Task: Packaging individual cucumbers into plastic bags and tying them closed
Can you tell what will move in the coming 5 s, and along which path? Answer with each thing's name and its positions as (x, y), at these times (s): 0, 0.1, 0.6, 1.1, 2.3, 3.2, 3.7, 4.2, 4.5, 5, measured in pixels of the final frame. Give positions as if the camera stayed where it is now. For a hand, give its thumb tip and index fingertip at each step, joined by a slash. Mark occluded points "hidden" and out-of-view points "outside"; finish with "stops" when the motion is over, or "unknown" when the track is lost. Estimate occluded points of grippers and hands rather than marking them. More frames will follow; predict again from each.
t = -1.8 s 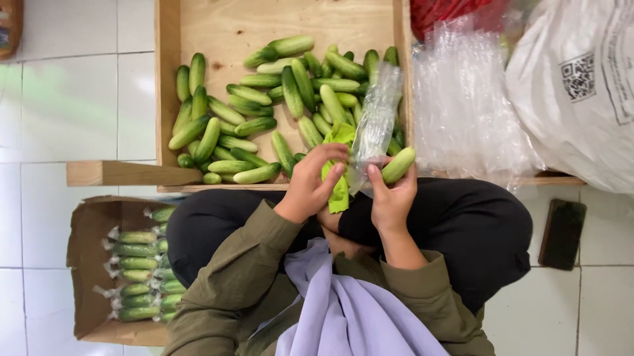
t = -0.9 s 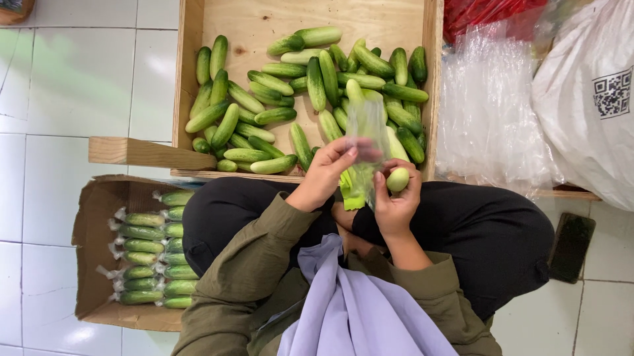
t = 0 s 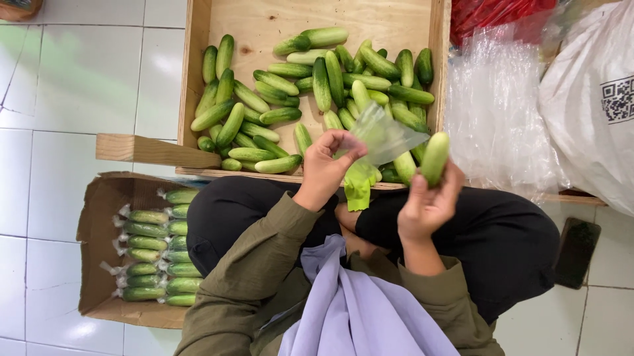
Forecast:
pale green cucumber: (434, 159) (450, 161) (452, 173) (445, 178) (353, 192) (350, 153) (331, 156) (355, 177) (345, 176) (318, 165)
clear plastic bag: (384, 136) (386, 138) (395, 153) (391, 164) (363, 172) (352, 95) (338, 100) (400, 148) (390, 145) (330, 109)
left hand: (367, 152)/(356, 139) (369, 154)/(357, 142) (372, 158)/(363, 149) (370, 160)/(372, 157) (356, 158)/(360, 163) (364, 139)/(360, 134) (349, 136)/(349, 131) (382, 193)/(382, 182) (370, 184)/(370, 185) (326, 136)/(336, 131)
right hand: (418, 175)/(443, 161) (436, 180)/(468, 175) (466, 203)/(481, 196) (468, 198)/(478, 190) (350, 188)/(346, 186) (372, 177)/(369, 164) (371, 183)/(367, 163) (421, 144)/(414, 129) (506, 105)/(483, 89) (350, 186)/(349, 156)

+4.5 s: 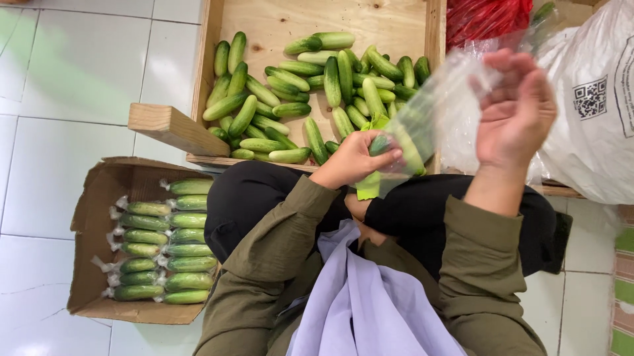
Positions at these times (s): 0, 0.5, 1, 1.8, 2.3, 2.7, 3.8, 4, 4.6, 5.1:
pale green cucumber: (377, 148) (353, 137) (350, 138) (348, 135) (356, 134) (353, 147) (361, 177) (360, 180) (364, 162) (400, 164)
clear plastic bag: (426, 114) (363, 88) (341, 82) (326, 80) (339, 81) (339, 92) (408, 160) (400, 168) (397, 156) (398, 162)
left hand: (403, 154)/(401, 156) (365, 108)/(370, 107) (357, 105)/(362, 93) (350, 105)/(348, 98) (362, 113)/(355, 102) (360, 112)/(363, 103) (402, 165)/(380, 179) (395, 173)/(381, 179) (387, 157)/(385, 150) (386, 135)/(380, 131)
right hand: (536, 70)/(514, 60) (375, 162)/(372, 137) (374, 152)/(375, 135) (354, 155)/(361, 140) (356, 159)/(373, 135) (370, 158)/(364, 146) (499, 155)/(507, 116) (400, 191)/(410, 134) (437, 163)/(411, 155) (367, 142)/(361, 144)

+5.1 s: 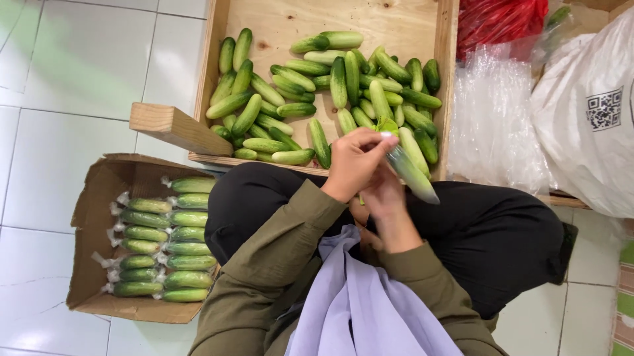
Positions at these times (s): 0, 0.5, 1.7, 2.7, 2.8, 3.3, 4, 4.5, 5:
pale green cucumber: (409, 172) (388, 170) (389, 188) (385, 187) (385, 186) (386, 192) (365, 187) (366, 199) (369, 200)
clear plastic bag: (407, 169) (389, 153) (389, 176) (386, 177) (386, 176) (387, 182) (372, 181) (371, 192) (373, 195)
left hand: (396, 141)/(390, 138) (396, 140)/(387, 140) (396, 165)/(391, 159) (396, 164)/(388, 158) (394, 164)/(388, 158) (394, 165)/(391, 160) (395, 153)/(400, 145) (403, 163)/(405, 159) (401, 166)/(402, 163)
right hand: (376, 147)/(370, 150) (379, 159)/(382, 155) (402, 158)/(401, 137) (397, 157)/(395, 148) (397, 157)/(394, 148) (396, 158)/(395, 152) (407, 153)/(399, 160) (408, 158)/(407, 163) (408, 155)/(405, 166)

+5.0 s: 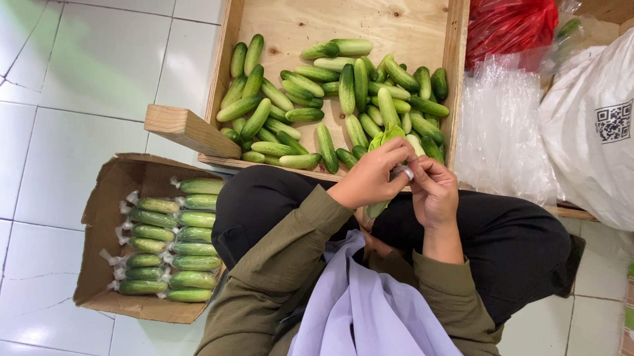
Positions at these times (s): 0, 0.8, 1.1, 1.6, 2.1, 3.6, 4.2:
pale green cucumber: (376, 206) (373, 204) (373, 205) (371, 205) (370, 205) (370, 206) (355, 199)
clear plastic bag: (380, 201) (377, 200) (377, 201) (374, 201) (374, 201) (384, 198) (356, 187)
left hand: (410, 173)/(411, 169) (407, 172)/(409, 170) (406, 173)/(409, 170) (406, 173)/(408, 170) (407, 174)/(408, 169) (420, 181)/(419, 174) (334, 166)/(330, 159)
right hand: (416, 162)/(413, 172) (414, 162)/(411, 171) (414, 162)/(411, 171) (414, 162)/(411, 170) (414, 162)/(411, 171) (443, 163)/(439, 172) (345, 225)/(339, 191)

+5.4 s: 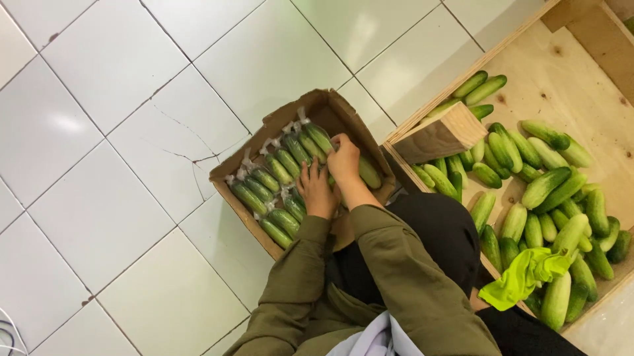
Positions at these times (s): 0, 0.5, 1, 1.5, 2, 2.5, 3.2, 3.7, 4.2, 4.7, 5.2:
pale green cucumber: (319, 138) (322, 137) (322, 128) (336, 126) stops
clear plastic bag: (316, 134) (320, 133) (319, 124) (335, 122) stops
lime green cloth: (525, 274) (525, 274) (525, 274) (525, 274) (525, 274) (539, 245) (527, 236) (535, 256) (582, 288) (592, 295) (587, 293)
green cucumber with pale tip: (461, 121) (461, 121) (461, 121) (461, 121) (461, 121) (461, 121) (459, 106) outside outside outside outside
left hand: (338, 184)/(329, 167) (340, 183)/(330, 165) (376, 196)/(368, 174) (365, 163)/(362, 155) (506, 188)/(508, 179) (507, 205)/(501, 195) (451, 111)/(442, 110) (613, 212)/(588, 188) (615, 261)/(615, 258) (611, 282)/(598, 293) (613, 269)/(611, 281)
right hand: (330, 151)/(332, 143) (330, 166)/(334, 142) (319, 161)/(324, 136) (344, 182)/(342, 158) (513, 272)/(525, 251) (495, 266)/(530, 252) (482, 251)/(517, 241) (571, 262)/(568, 256) (586, 292)/outside outside (609, 287)/outside

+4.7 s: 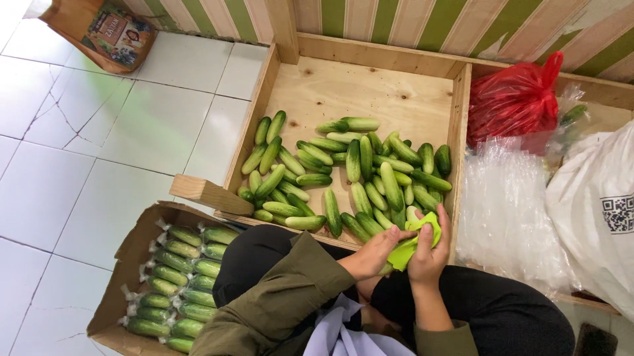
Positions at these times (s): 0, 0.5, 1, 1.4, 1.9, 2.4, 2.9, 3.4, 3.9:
lime green cloth: (414, 240) (397, 246) (438, 245) (397, 250) (370, 258) (401, 253) (383, 261) (395, 254) (396, 257)
green cucumber with pale tip: (404, 235) (401, 225) (401, 230) (404, 233) (393, 224) (413, 229) (402, 233) stops
left hand: (398, 228)/(418, 235) (392, 217)/(415, 220) (403, 228)/(391, 212) (401, 231)/(408, 231) (384, 213)/(387, 217) (406, 239)/(408, 242) (389, 220)/(388, 226) (394, 232)/(393, 237) (398, 234)/(398, 237)
right hand: (428, 227)/(440, 208) (390, 236)/(417, 216) (434, 233)/(451, 227) (403, 245)/(426, 218) (376, 263)/(383, 231) (425, 239)/(421, 218) (379, 263)/(392, 238) (400, 254)/(414, 226) (402, 251)/(411, 226)

